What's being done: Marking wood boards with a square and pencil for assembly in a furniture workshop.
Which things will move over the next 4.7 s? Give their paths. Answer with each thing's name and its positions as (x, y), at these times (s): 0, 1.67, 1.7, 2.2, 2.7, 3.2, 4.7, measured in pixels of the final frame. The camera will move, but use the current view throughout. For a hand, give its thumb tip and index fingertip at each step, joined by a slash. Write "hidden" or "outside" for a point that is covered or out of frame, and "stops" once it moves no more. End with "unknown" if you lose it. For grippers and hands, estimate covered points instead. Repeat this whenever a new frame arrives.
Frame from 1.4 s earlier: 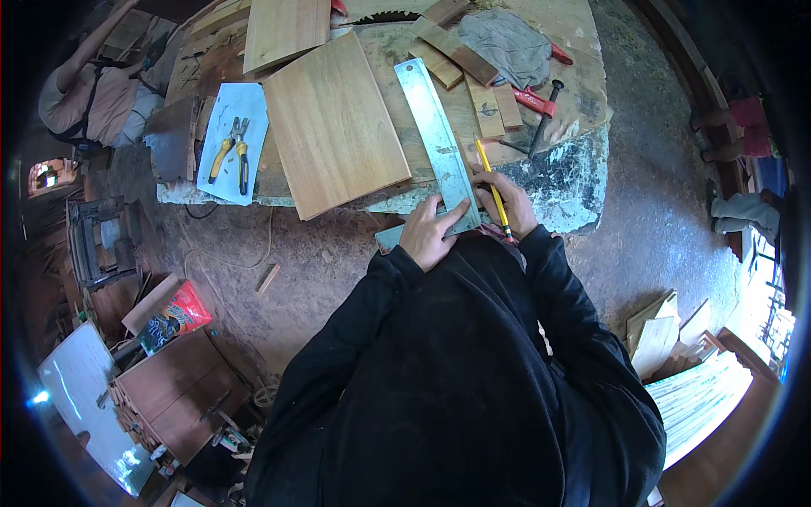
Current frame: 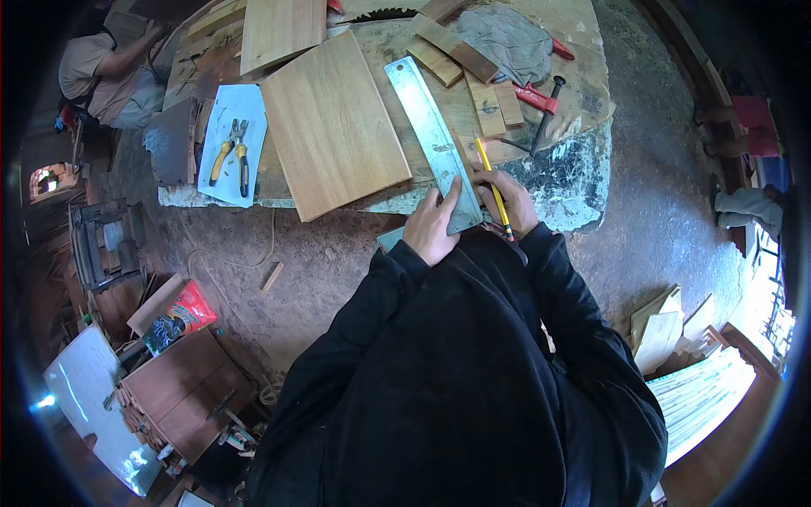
metal try square: (436, 147) (470, 136) (473, 133) (475, 144) (468, 142) (467, 138) (463, 133)
left hand: (455, 235)/(456, 175) (461, 237)/(457, 206) (462, 236)/(459, 206) (476, 243)/(470, 215) (478, 237)/(471, 190) (483, 233)/(462, 182) (479, 228)/(476, 172)

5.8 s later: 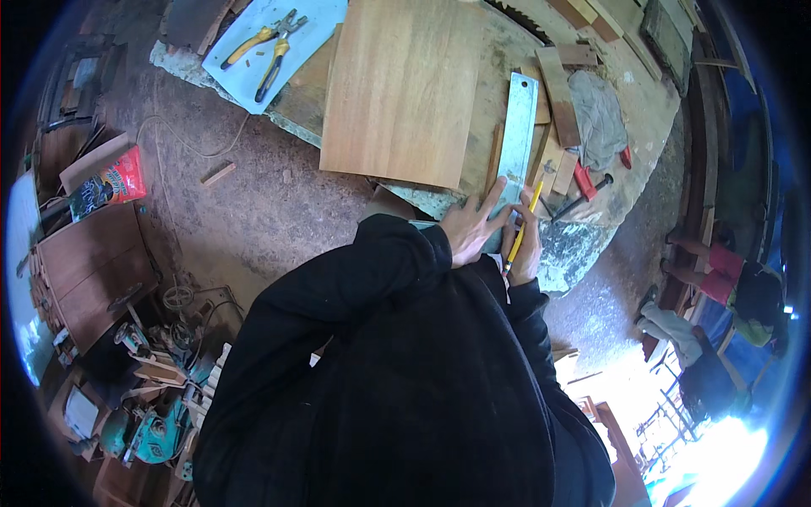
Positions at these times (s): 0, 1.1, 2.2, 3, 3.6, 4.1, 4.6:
metal try square: (514, 155) (506, 173) (500, 181) (500, 181) (500, 179) (502, 174) (507, 162)
yellow pencil: (523, 227) (525, 116) (519, 123) (519, 123) (519, 120) (521, 123) (529, 125)
left hand: (474, 251)/(509, 205) (470, 241)/(506, 200) (466, 247)/(478, 200) (467, 244)/(483, 200) (472, 246)/(487, 201) (486, 233)/(500, 205) (506, 233)/(507, 204)
right hand: (510, 222)/(517, 205) (506, 119)/(519, 98) (504, 121)/(513, 107) (503, 120)/(515, 106) (504, 118)/(517, 104) (506, 119)/(517, 104) (518, 120)/(524, 103)

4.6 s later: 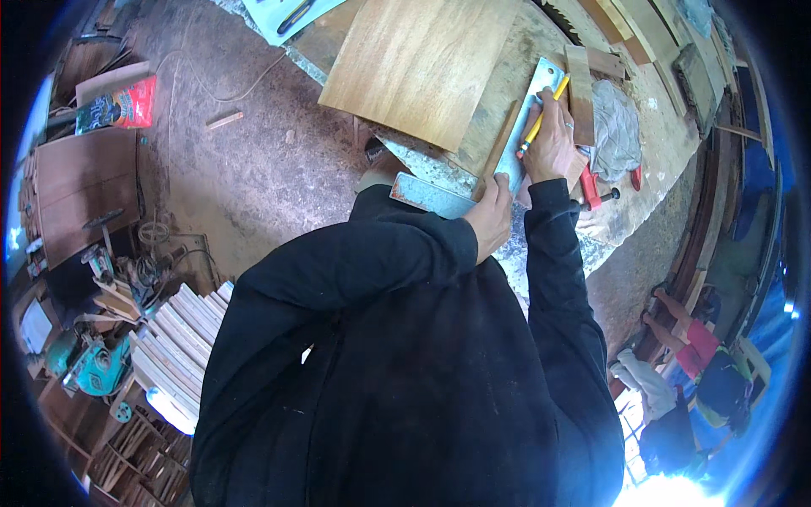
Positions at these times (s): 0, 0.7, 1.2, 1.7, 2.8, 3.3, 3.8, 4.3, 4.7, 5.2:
yellow pencil: (544, 115) (547, 113) (545, 116) (529, 111) (572, 100) (521, 165) (513, 161) (538, 102) (550, 74) (576, 71)
left hand: (497, 222)/(505, 193) (481, 220)/(489, 198) (486, 228)/(496, 199) (482, 227)/(500, 195) (487, 229)/(501, 193) (491, 230)/(503, 199) (489, 235)/(500, 203) (486, 228)/(502, 194) stops
right hand: (534, 108)/(543, 93) (525, 106)/(544, 90) (524, 108)/(543, 93) (519, 107)/(520, 93) (551, 90)/(551, 75) (496, 169)/(498, 172) (490, 171)/(502, 175) (516, 107)/(523, 120) (528, 77)/(537, 91) (549, 69)/(549, 77)

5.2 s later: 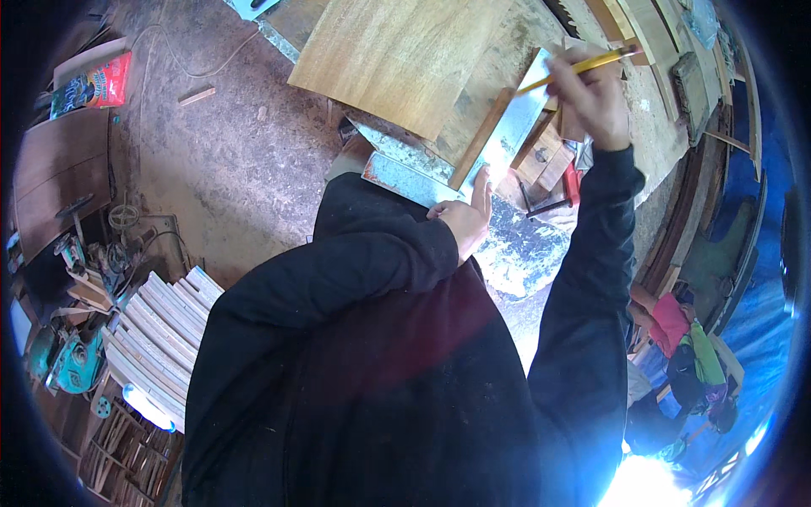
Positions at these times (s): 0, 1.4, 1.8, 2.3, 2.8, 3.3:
metal try square: (506, 139) (519, 125) (519, 125) (520, 126) (508, 140) (516, 130)
yellow pencil: (578, 68) (488, 148) (488, 148) (487, 149) (552, 77) (609, 169)
left hand: (461, 213)/(480, 183) (464, 227)/(475, 196) (465, 225)/(471, 203) (464, 229)/(474, 198) (461, 216)/(482, 182) (456, 197)/(489, 176)
right hand: (550, 63)/(548, 70) (465, 157)/(479, 165) (462, 158)/(476, 163) (464, 159)/(477, 164) (530, 76)/(531, 85) (606, 154)/(605, 136)

